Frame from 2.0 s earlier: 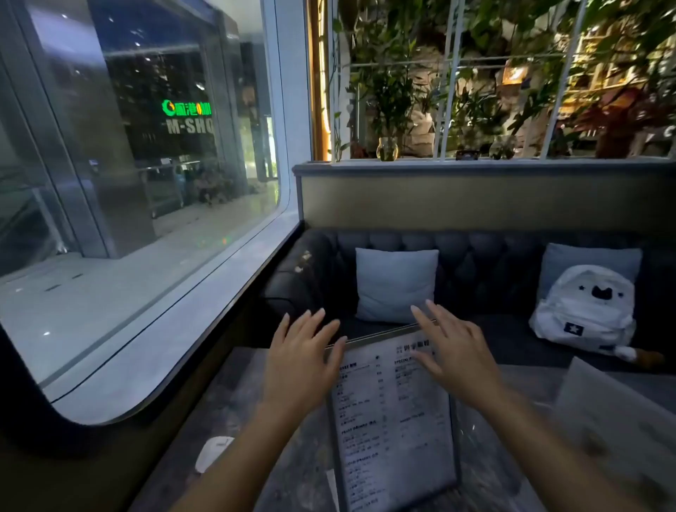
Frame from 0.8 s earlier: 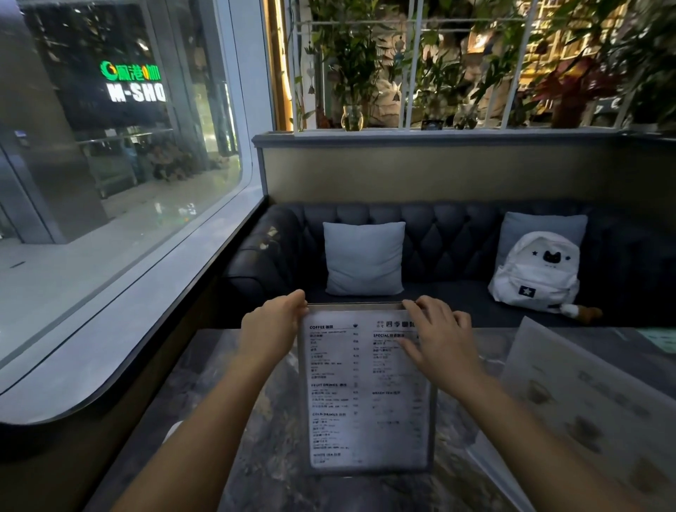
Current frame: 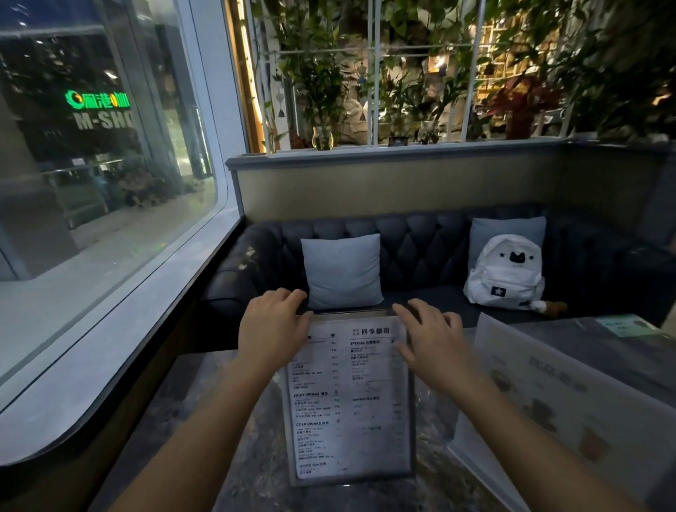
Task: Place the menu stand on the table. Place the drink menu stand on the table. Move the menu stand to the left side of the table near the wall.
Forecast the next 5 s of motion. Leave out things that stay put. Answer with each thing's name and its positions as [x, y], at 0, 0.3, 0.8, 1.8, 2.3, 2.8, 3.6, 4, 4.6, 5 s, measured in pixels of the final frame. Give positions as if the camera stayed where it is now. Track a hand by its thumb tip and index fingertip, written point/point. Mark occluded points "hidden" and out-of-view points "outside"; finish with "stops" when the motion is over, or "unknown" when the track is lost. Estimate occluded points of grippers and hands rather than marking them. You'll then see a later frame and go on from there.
clear acrylic drink menu stand: [560, 417] [560, 417] [590, 441] [559, 451] [557, 461] [545, 467] stops
left hand: [309, 309]/[302, 294] [405, 298]/[396, 287] [525, 327]/[527, 318] [526, 351]/[533, 348] [542, 368]/[550, 364] [494, 347]/[489, 321] [301, 321]/[298, 301] [300, 336]/[282, 314] [284, 382]/[289, 372] [285, 394]/[292, 391]
right hand: [396, 339]/[395, 301] [468, 336]/[470, 299] [618, 371]/[613, 376] [600, 356]/[595, 347] [618, 368]/[609, 354] [580, 337]/[580, 326] [371, 307]/[378, 292] [390, 322]/[413, 303] [408, 370]/[400, 377] [408, 373]/[402, 382]

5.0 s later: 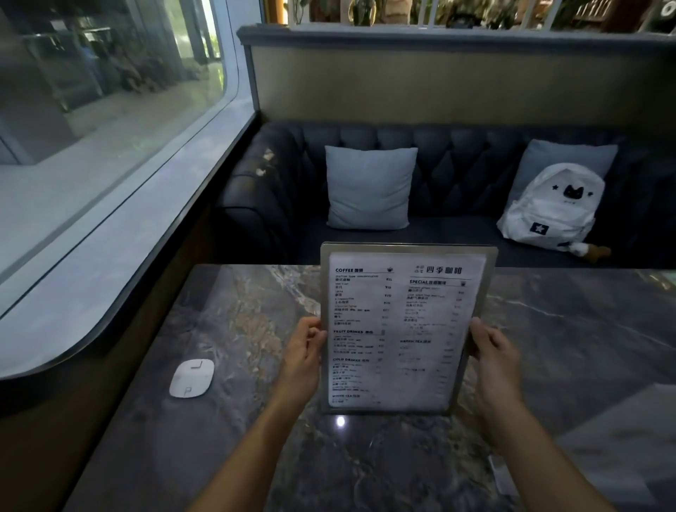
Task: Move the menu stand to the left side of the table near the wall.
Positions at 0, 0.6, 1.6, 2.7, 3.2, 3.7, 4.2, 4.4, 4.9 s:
framed text menu stand: [399, 333] [346, 353] outside outside outside outside outside outside outside
left hand: [325, 329]/[334, 327] [262, 362]/[272, 368] outside outside outside outside outside outside outside
right hand: [469, 320]/[460, 330] [420, 315]/[409, 327] [170, 444]/[166, 457] [183, 504]/[179, 491] outside/[168, 495] outside/[214, 507] outside/[175, 509] outside/[158, 506] outside

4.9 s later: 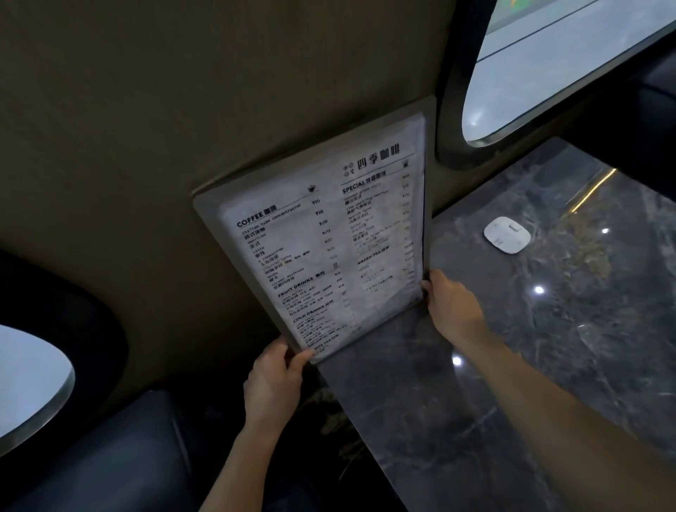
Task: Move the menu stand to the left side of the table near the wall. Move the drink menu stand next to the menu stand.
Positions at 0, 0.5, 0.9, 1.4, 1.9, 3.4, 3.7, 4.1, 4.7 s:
framed text menu stand: [336, 243] [330, 239] [310, 241] stops
clear acrylic drink menu stand: hidden hidden hidden outside outside outside outside [672, 246] [565, 186]
left hand: [309, 345]/[302, 344] [312, 345]/[302, 357] [360, 360]/[346, 371] [563, 394]/[537, 351] outside outside [646, 352]/[653, 353] [508, 259]/[515, 265] [454, 208]/[463, 224]
right hand: [425, 279]/[432, 287] [424, 279]/[433, 282] [468, 316]/[476, 302] [634, 429]/[665, 401] outside outside outside outside [585, 201]/[587, 207]

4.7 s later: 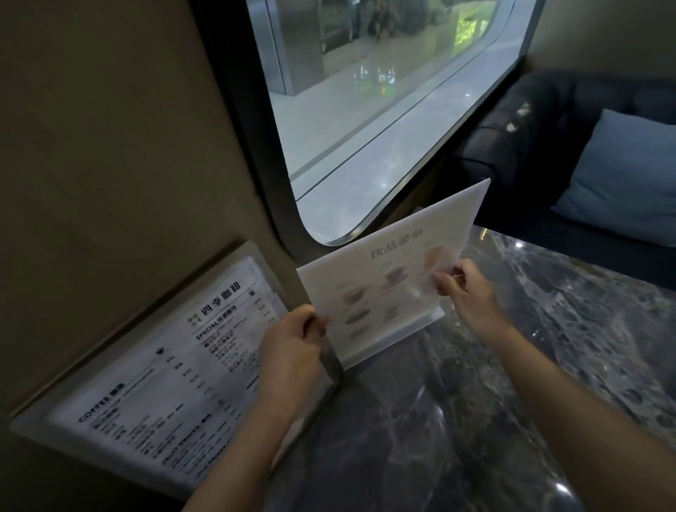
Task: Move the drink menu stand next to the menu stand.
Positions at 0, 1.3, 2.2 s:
clear acrylic drink menu stand: [393, 280] [344, 256] [345, 255]
left hand: [321, 315]/[331, 329] [304, 301]/[309, 310] [311, 298]/[313, 307]
right hand: [433, 271]/[437, 274] [373, 237]/[378, 232] [372, 241]/[376, 229]

